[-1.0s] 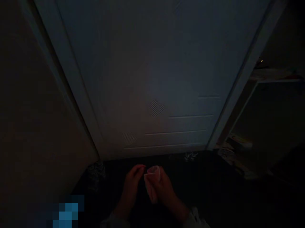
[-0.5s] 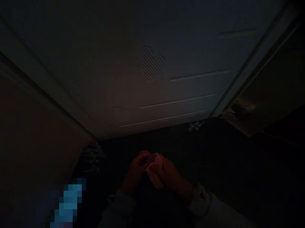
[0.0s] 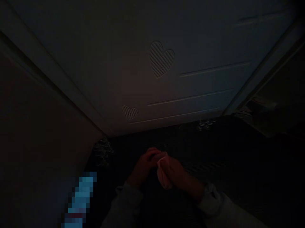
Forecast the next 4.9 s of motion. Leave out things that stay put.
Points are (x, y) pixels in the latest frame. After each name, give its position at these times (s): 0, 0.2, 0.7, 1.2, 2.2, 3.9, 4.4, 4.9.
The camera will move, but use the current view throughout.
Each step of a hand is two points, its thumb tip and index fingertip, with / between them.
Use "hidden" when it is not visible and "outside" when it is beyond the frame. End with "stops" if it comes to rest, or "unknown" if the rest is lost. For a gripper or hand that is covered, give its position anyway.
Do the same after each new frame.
pink and white striped cloth: (163, 169) (161, 170) (164, 173) (164, 173) (169, 173) (169, 163) (164, 174) (182, 182)
left hand: (160, 156)/(160, 153) (159, 154)/(161, 152) (160, 158)/(161, 156) (155, 154)/(157, 153) (149, 148)/(152, 150) (150, 157)/(151, 160) (153, 151)/(154, 152) (153, 163)/(159, 166)
right hand: (159, 158)/(154, 162) (154, 166)/(153, 166) (159, 172)/(154, 169) (157, 167)/(154, 164) (170, 154)/(166, 148) (182, 141)/(177, 144) (174, 154)/(175, 154) (176, 151)/(176, 151)

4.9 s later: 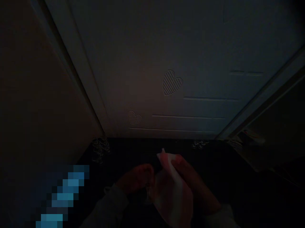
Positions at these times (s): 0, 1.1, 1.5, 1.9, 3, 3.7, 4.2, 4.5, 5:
pink and white striped cloth: (173, 191) (162, 197) (160, 198) (158, 201) (160, 198) (160, 176) (157, 182) (156, 189) (165, 193)
small metal ring clip: hidden (150, 172) (153, 169) hidden hidden hidden (143, 159) (149, 164) (165, 159)
left hand: (148, 169)/(152, 173) (149, 159)/(150, 159) (152, 161)/(153, 160) (154, 164)/(155, 162) (152, 164)/(152, 161) (140, 152)/(141, 152) (145, 156)/(145, 156) (152, 163)/(151, 161) (150, 171)/(153, 159)
right hand: (172, 160)/(170, 162) (160, 169)/(160, 171) (165, 161)/(158, 167) (153, 175)/(156, 175) (154, 172)/(155, 169) (160, 172)/(160, 175) (159, 170)/(156, 163) (154, 172)/(151, 165) (167, 170)/(163, 164)

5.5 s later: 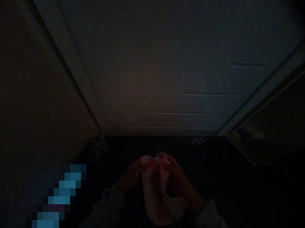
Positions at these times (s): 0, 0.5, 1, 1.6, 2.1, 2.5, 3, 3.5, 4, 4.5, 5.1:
pink and white striped cloth: (157, 190) (151, 190) (150, 190) (148, 193) (149, 191) (149, 193) (145, 186) (148, 184) (148, 187) (151, 187) (149, 189)
small metal ring clip: (160, 153) (155, 157) (156, 157) (156, 158) (159, 157) (158, 156) (154, 157) hidden hidden hidden hidden
left hand: (150, 162)/(151, 162) (149, 161)/(152, 161) (151, 166)/(153, 162) (153, 165)/(153, 157) (156, 162)/(159, 160) (156, 165)/(155, 161) (143, 153)/(146, 154) (151, 165)/(153, 157) (152, 170)/(151, 161) (150, 165)/(150, 158) (151, 168)/(151, 159)
right hand: (163, 162)/(163, 160) (156, 166)/(157, 164) (155, 169)/(152, 166) (154, 169)/(152, 167) (156, 165)/(155, 163) (156, 163)/(156, 164) (156, 167)/(156, 166) (156, 167)/(153, 166) (153, 169)/(152, 171) (162, 162)/(160, 167) (156, 173)/(151, 168)

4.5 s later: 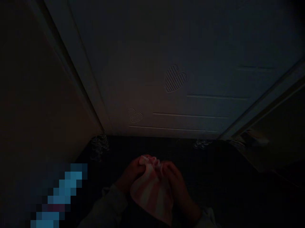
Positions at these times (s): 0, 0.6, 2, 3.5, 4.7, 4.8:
pink and white striped cloth: (152, 189) (150, 192) (150, 179) (152, 181) (163, 180) (161, 180)
small metal ring clip: hidden hidden (169, 156) (143, 158) (144, 164) (142, 161)
left hand: (151, 166)/(151, 160) (152, 170)/(152, 161) (142, 155)/(141, 150) (143, 153)/(144, 154) (142, 157)/(146, 161) (140, 155)/(143, 159)
right hand: (164, 164)/(162, 169) (157, 175)/(153, 169) (166, 164)/(163, 164) (165, 166)/(164, 167) (174, 156)/(169, 158) (175, 157)/(173, 158)

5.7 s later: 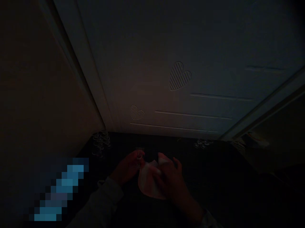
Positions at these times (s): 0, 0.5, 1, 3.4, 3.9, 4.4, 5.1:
pink and white striped cloth: (152, 178) (169, 167) (155, 173) (153, 176) (154, 190) (179, 157) (163, 164)
small metal ring clip: (141, 155) (155, 166) hidden (145, 151) (150, 157) (146, 159) (151, 157)
left hand: (138, 151)/(142, 154) (153, 166)/(154, 166) (154, 166)/(155, 164) (146, 153)/(148, 152) (148, 158)/(151, 159) (145, 155)/(148, 158) (152, 161)/(152, 162)
right hand: (155, 174)/(154, 172) (174, 154)/(174, 159) (159, 165)/(159, 166) unknown

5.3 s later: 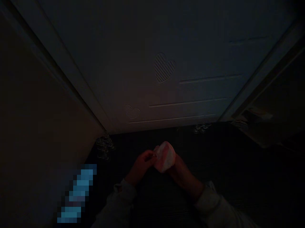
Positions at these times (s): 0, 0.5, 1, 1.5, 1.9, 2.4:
right hand: (163, 154)/(160, 149) (157, 162)/(158, 152) (161, 157)/(161, 151) (161, 154)/(159, 151) (159, 155)/(157, 154) (159, 156)/(156, 153)

